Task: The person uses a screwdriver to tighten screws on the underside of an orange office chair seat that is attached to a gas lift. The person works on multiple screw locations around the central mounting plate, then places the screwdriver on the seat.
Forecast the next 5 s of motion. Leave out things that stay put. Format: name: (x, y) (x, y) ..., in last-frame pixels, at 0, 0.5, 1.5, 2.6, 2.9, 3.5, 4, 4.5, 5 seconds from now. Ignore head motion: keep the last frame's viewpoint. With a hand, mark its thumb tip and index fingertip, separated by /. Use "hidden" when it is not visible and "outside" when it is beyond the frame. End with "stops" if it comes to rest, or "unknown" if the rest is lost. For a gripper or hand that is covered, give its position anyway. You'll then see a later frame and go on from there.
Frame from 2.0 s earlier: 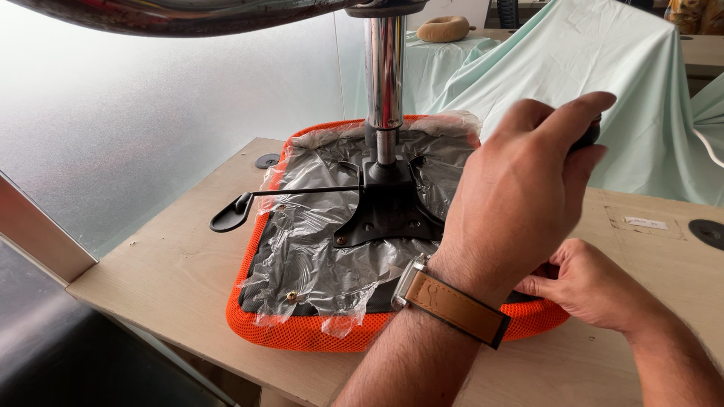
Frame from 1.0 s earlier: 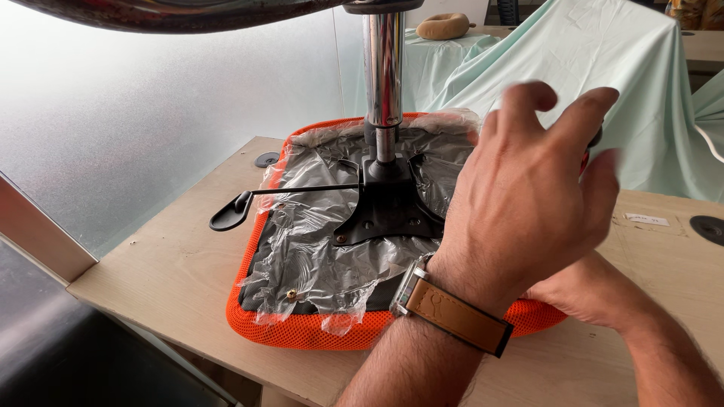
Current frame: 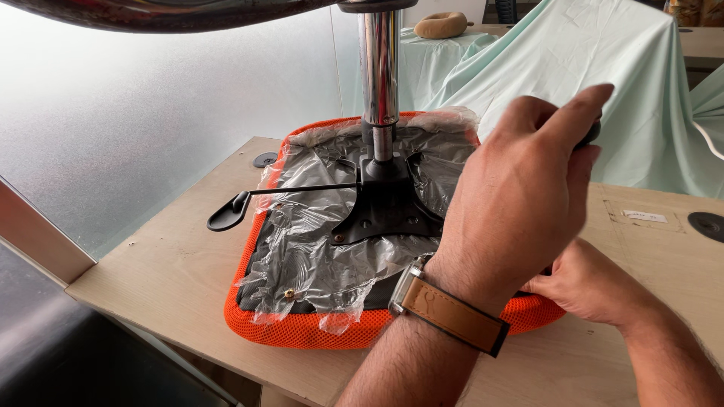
red and black screwdriver: (589, 133) (580, 132) (576, 136) (576, 130) (574, 128) (562, 133) (566, 125) (580, 130) (547, 109)
left hand: (594, 151)/(604, 86) (583, 152)/(592, 75) (583, 162)/(576, 109) (589, 144)/(578, 95) (575, 146)/(577, 84) (565, 155)/(565, 107) (570, 148)/(576, 70) (587, 140)/(589, 71) (597, 141)/(572, 96)
right hand: (505, 276)/(501, 256) (504, 272)/(500, 242) (512, 286)/(511, 281) (503, 277)/(491, 254) (507, 276)/(495, 255) (511, 284)/(514, 285) (513, 286)/(525, 275) (516, 274)/(503, 265) (508, 279)/(506, 258)

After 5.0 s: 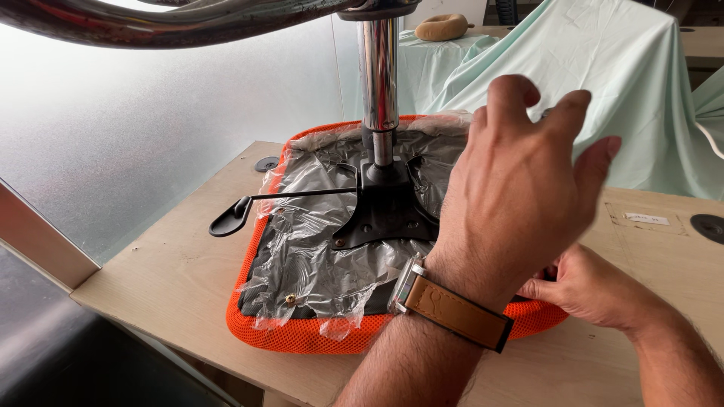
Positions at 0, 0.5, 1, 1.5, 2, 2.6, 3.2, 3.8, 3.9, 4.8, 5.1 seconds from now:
red and black screwdriver: (547, 114) (552, 138) (557, 136) (562, 133) (566, 140) (549, 128) (534, 117) (565, 138) (571, 157) (612, 277) (601, 266)
left hand: (598, 146)/(572, 101) (569, 147)/(555, 113) (561, 138)/(561, 104) (558, 143)/(570, 86) (578, 149)/(567, 110) (567, 134)/(580, 88) (574, 149)/(564, 110) (564, 133)/(568, 98) (569, 145)/(567, 109) (603, 265)/(577, 260) (602, 269)/(567, 254)
right hand: (511, 284)/(508, 262) (500, 285)/(503, 278) (501, 282)/(508, 277) (499, 280)/(507, 250) (502, 289)/(507, 258) (505, 282)/(502, 275) (497, 288)/(519, 280) (510, 286)/(519, 279) (509, 290)/(520, 279) (487, 282)/(475, 280) (503, 310)/(509, 310)

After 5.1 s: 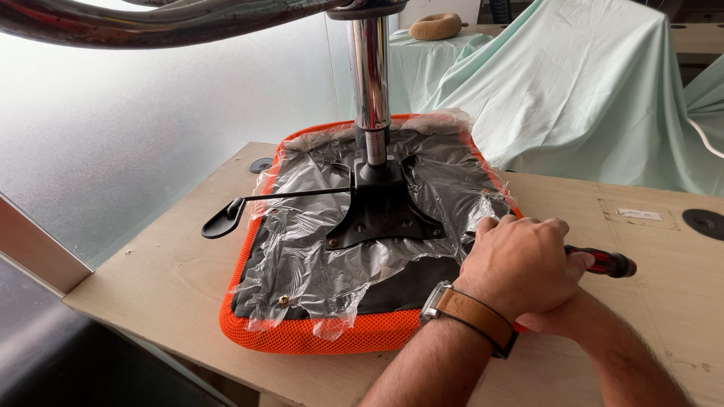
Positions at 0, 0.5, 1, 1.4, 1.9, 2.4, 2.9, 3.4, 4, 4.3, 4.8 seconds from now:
red and black screwdriver: (590, 260) (602, 286) (578, 234) (473, 154) (533, 151) (532, 156) (550, 170) (536, 169) (544, 152) (544, 150) (542, 142)
left hand: (592, 263)/(558, 249) (545, 279)/(542, 262) (558, 232)/(545, 220) (501, 158)/(496, 142) (570, 172)/(531, 100) (548, 179)/(533, 81) (562, 192)/(564, 106) (545, 193)/(539, 110) (559, 176)/(548, 104) (576, 167)/(551, 115) (557, 154)/(543, 102)
right hand: (497, 306)/(503, 306) (478, 303)/(467, 272) (475, 291)/(469, 266) (489, 287)/(486, 277) (501, 276)/(498, 271) (490, 280)/(495, 267) (497, 280)/(501, 273) (504, 281)/(504, 270) (502, 280)/(495, 258) (494, 279)/(497, 268) (494, 282)/(505, 276)

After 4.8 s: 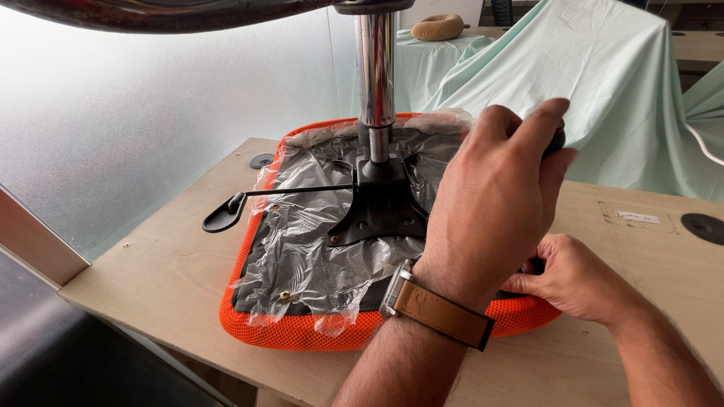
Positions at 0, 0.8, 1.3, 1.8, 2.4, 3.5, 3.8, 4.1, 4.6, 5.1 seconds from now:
red and black screwdriver: (554, 142) (520, 132) (556, 141) (563, 140) (562, 148) (550, 139) (557, 140) (562, 144) (548, 143) (548, 141)
left hand: (570, 154)/(556, 102) (566, 141)/(564, 103) (554, 156)/(566, 101) (565, 149)/(562, 108) (587, 158)/(566, 118) (549, 156)/(553, 101) (562, 144)/(566, 106) (578, 155)/(568, 114) (568, 150)/(549, 117) (568, 144)/(558, 113)
right hand: (497, 282)/(507, 277) (501, 284)/(502, 276) (500, 280)/(493, 256) (499, 280)/(492, 268) (497, 279)/(496, 261) (498, 277)/(495, 255) (501, 286)/(498, 274) (499, 286)/(498, 266) (502, 290)/(503, 273) (496, 284)/(508, 277)

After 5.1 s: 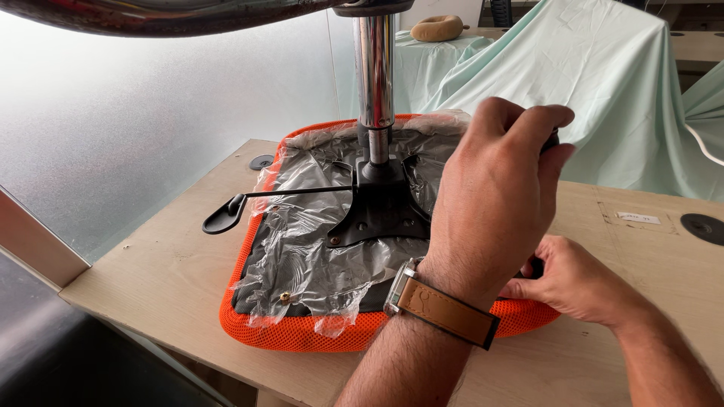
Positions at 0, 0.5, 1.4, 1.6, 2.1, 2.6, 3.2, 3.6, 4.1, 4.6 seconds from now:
red and black screwdriver: (550, 141) (564, 138) (566, 144) (535, 150) (556, 149) (560, 151) (566, 141) (566, 141) (569, 146) (569, 149)
left hand: (569, 144)/(560, 113) (574, 152)/(574, 113) (577, 145)/(580, 109) (559, 159)/(550, 121) (575, 157)/(563, 124) (586, 158)/(561, 129) (572, 147)/(576, 106) (571, 148)/(576, 114) (576, 163)/(574, 105) (578, 161)/(574, 109)
right hand: (496, 284)/(509, 277) (502, 279)/(500, 255) (495, 282)/(490, 253) (499, 291)/(506, 274) (496, 281)/(502, 271) (498, 283)/(497, 276) (500, 281)/(497, 255) (499, 282)/(496, 257) (499, 283)/(494, 253) (489, 274)/(488, 248)

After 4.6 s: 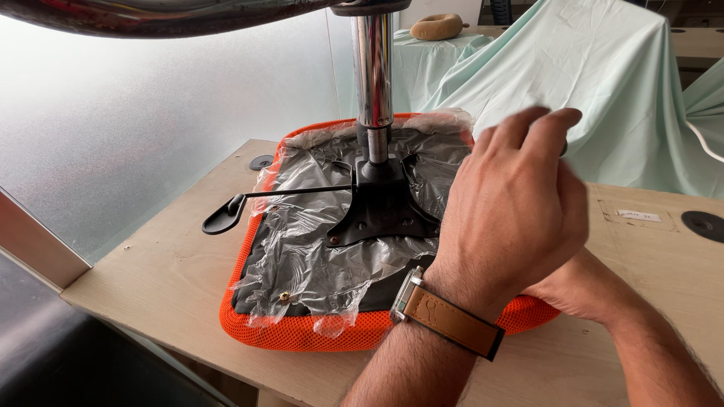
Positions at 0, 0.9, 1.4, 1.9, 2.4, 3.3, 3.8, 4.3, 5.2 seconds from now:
red and black screwdriver: (563, 148) (557, 153) (558, 153) (542, 156) (535, 155) (523, 156) (535, 156) (538, 150) (534, 163)
left hand: (572, 160)/(568, 108) (565, 157)/(561, 115) (571, 164)/(561, 124) (568, 165)/(545, 116) (562, 160)/(538, 115) (559, 163)/(524, 118) (556, 149)/(545, 108) (554, 161)/(536, 128) (570, 161)/(541, 109)
right hand: (488, 274)/(486, 248) (496, 278)/(492, 261) (497, 281)/(497, 266) (496, 279)/(498, 273) (508, 281)/(502, 273) (512, 283)/(511, 262) (495, 277)/(502, 268) (500, 280)/(508, 277) (503, 272)/(499, 264)

